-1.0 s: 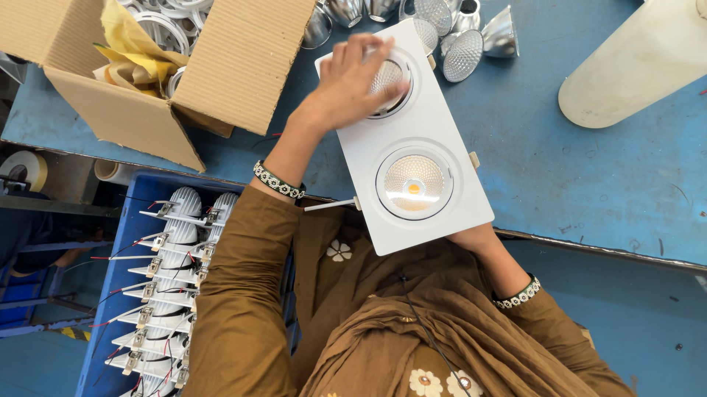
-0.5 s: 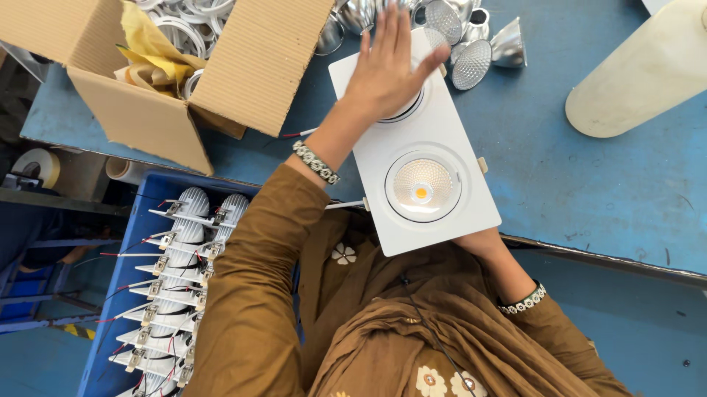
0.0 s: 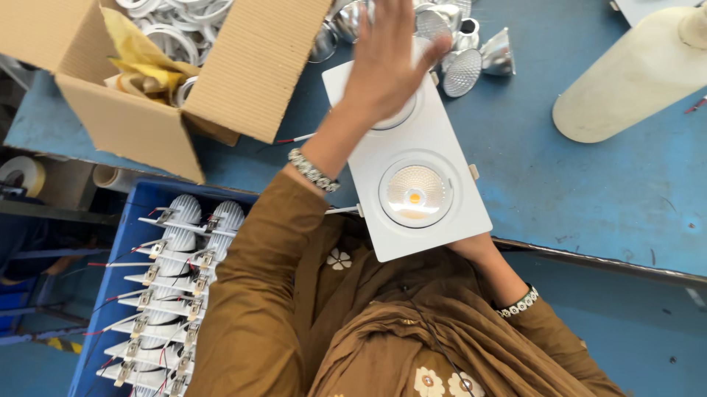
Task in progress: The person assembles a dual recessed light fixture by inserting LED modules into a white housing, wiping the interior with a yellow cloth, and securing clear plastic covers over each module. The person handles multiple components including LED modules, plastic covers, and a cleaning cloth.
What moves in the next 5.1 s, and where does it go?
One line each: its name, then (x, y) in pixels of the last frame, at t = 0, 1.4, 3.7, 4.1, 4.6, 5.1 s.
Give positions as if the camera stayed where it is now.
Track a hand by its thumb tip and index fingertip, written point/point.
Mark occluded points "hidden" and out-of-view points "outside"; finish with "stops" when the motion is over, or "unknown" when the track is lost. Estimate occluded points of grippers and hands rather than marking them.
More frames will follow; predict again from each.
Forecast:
white dual recessed light fixture: (405, 149) (402, 154) outside outside outside outside
left hand: (442, 52)/outside (300, 185)/(304, 169) (375, 218)/(380, 203) (404, 181)/(406, 168) (405, 183)/(408, 177) (399, 184)/(402, 177)
right hand: (427, 224)/(440, 188) (507, 175)/(496, 146) outside outside unknown

